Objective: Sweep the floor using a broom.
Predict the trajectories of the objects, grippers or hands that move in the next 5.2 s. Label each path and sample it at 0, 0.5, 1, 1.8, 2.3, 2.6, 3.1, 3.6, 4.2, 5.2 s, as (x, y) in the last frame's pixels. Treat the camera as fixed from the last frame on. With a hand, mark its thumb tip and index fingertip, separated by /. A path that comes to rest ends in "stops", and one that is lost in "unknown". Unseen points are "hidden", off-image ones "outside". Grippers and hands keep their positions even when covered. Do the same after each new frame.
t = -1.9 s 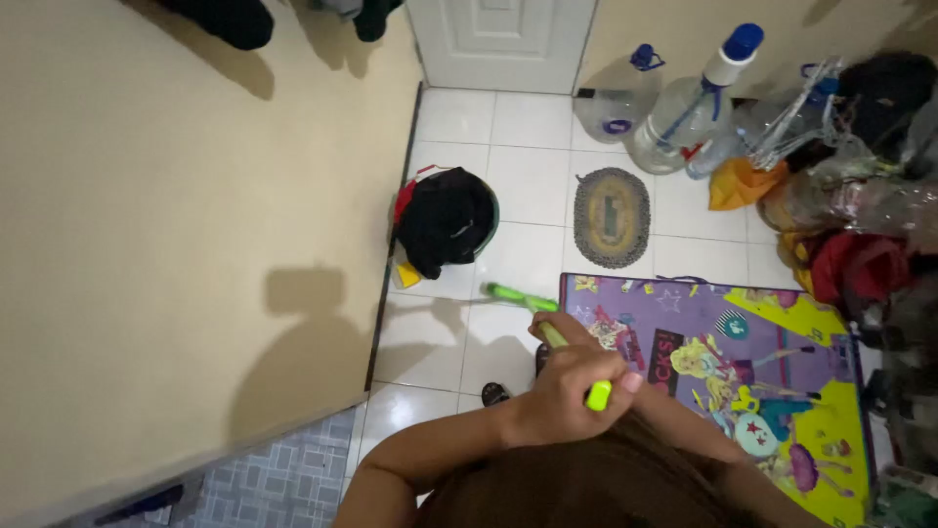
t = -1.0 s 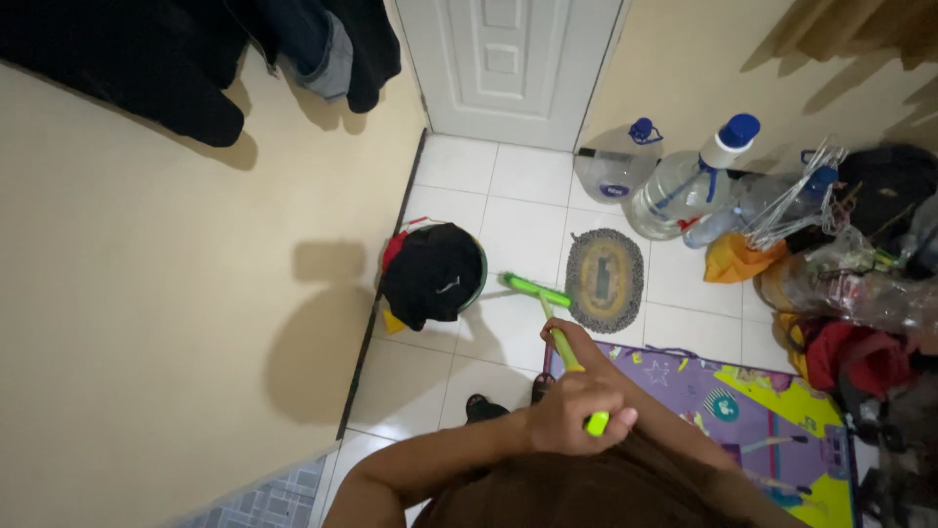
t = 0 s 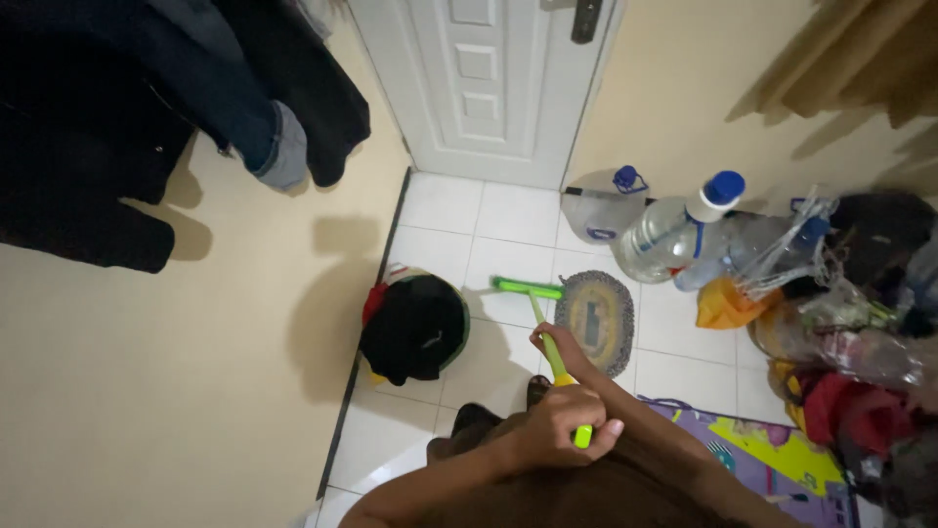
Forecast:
green broom: (548, 343) (552, 311) (535, 293) (574, 193) (586, 217) (560, 193) (539, 146) (469, 103) (509, 128) (612, 185)
left hand: (618, 426)/(591, 432) (631, 337)/(601, 347) (598, 339)/(569, 339) (671, 238)/(632, 222) (635, 155)/(611, 177) (613, 164)/(592, 181) (596, 124)/(572, 129) (565, 79)/(541, 97) (565, 129)/(539, 133) (721, 214)/(687, 201)
right hand: (531, 337)/(534, 336) (541, 309)/(543, 307) (529, 290)/(532, 288) (526, 181)/(532, 192) (567, 235)/(577, 245) (540, 221)/(544, 219) (533, 186)/(545, 185) (573, 94)/(547, 111) (504, 171)/(507, 175) (587, 214)/(584, 225)

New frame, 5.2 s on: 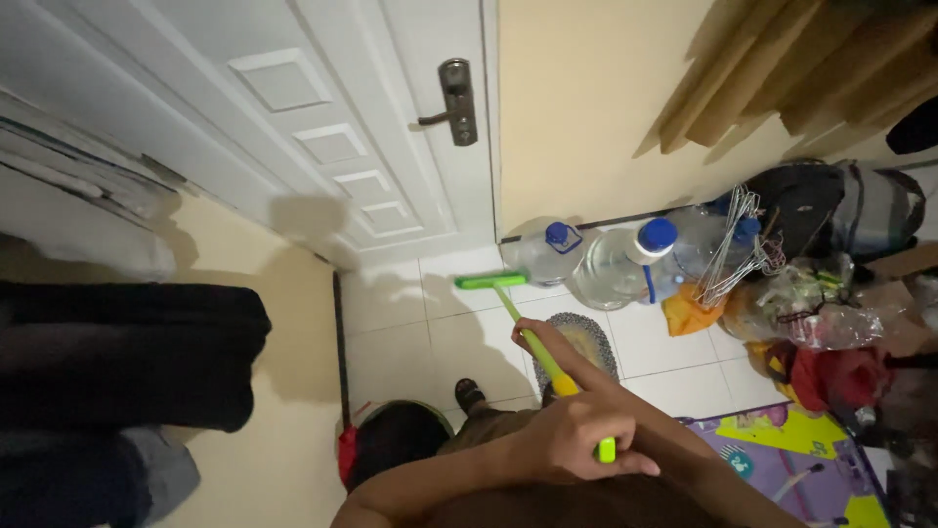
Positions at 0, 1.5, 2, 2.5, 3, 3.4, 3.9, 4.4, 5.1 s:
green broom: (531, 339) (537, 458) (607, 512) (631, 497) outside outside outside outside outside
left hand: (650, 479)/(609, 450) outside outside outside outside outside outside outside outside
right hand: (516, 329)/(515, 341) (530, 420)/(538, 417) (604, 520)/(588, 463) (592, 456)/(590, 453) (611, 506)/(613, 504) (600, 525)/(603, 518) outside outside outside

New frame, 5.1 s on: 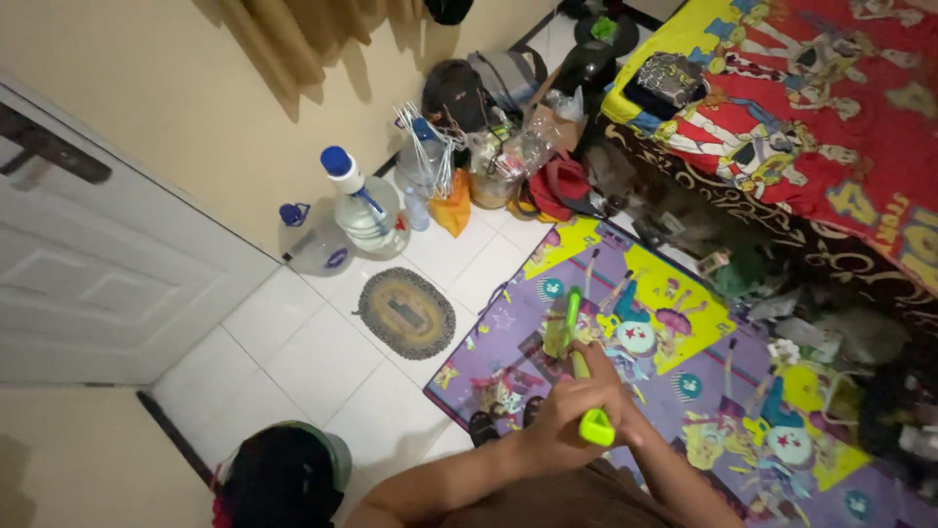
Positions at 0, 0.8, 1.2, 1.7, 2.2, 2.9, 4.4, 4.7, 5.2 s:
green broom: (579, 365) (582, 411) (674, 415) (720, 391) (675, 369) (777, 353) (820, 231) (854, 255) (864, 263)
left hand: (635, 445)/(609, 425) outside/(723, 503) outside/(768, 505) (843, 523)/(840, 485) (883, 516)/(889, 490) (921, 452)/(902, 415) (930, 317)/(903, 296) outside/(927, 304) outside
right hand: (572, 372)/(571, 343) (538, 392)/(548, 398) (635, 413)/(627, 405) (677, 391)/(679, 367) (617, 364)/(615, 357) (715, 350)/(716, 348) (802, 274)/(787, 234) (816, 281)/(810, 255) (838, 293)/(814, 258)

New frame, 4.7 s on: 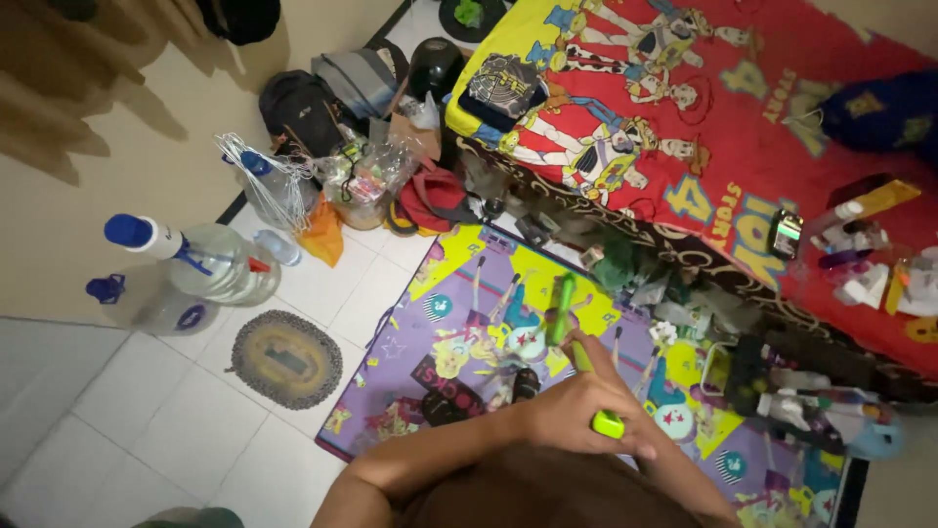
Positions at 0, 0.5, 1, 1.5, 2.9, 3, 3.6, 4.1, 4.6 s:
green broom: (579, 356) (572, 382) (555, 455) (641, 472) (687, 525) (690, 520) outside outside outside
left hand: (644, 458)/(620, 438) (711, 487)/(652, 465) outside outside outside outside outside outside outside
right hand: (566, 371)/(563, 336) (565, 406)/(544, 364) (548, 480)/(529, 431) (624, 481)/(618, 436) (645, 475)/(642, 461) (646, 472)/(645, 461) (603, 487)/(605, 488) outside outside

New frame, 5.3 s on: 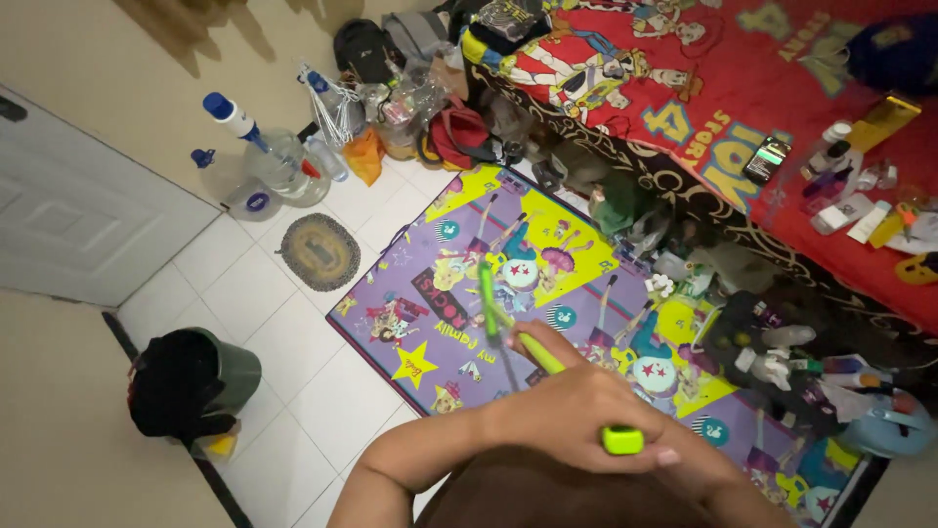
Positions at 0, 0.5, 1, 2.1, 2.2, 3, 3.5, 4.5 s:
green broom: (533, 348) (552, 378) (579, 399) (644, 438) (639, 440) (673, 494) outside outside
left hand: (665, 464)/(626, 447) (628, 483)/(608, 473) outside outside outside outside outside outside
right hand: (514, 355)/(513, 338) (546, 385)/(542, 364) (542, 381)/(544, 369) (601, 405)/(599, 397) (597, 407)/(594, 400) (625, 493)/(622, 469) (621, 498)/(611, 488) outside

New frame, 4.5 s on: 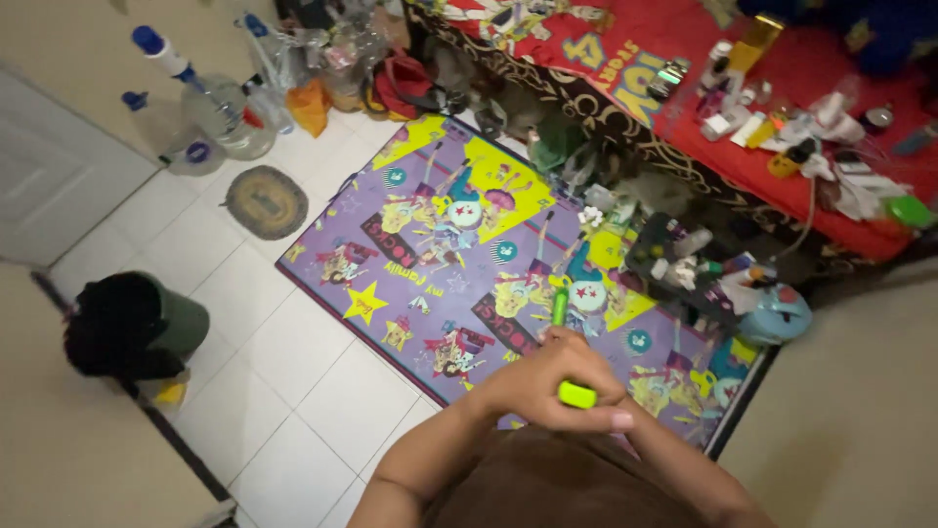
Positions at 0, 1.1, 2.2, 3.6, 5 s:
green broom: (557, 321) (687, 439) (732, 474) (807, 515) outside
left hand: (623, 425)/(578, 404) outside outside outside outside
right hand: (536, 380)/(538, 351) (629, 416)/(637, 398) (643, 419)/(639, 412) (698, 448)/(692, 437) outside

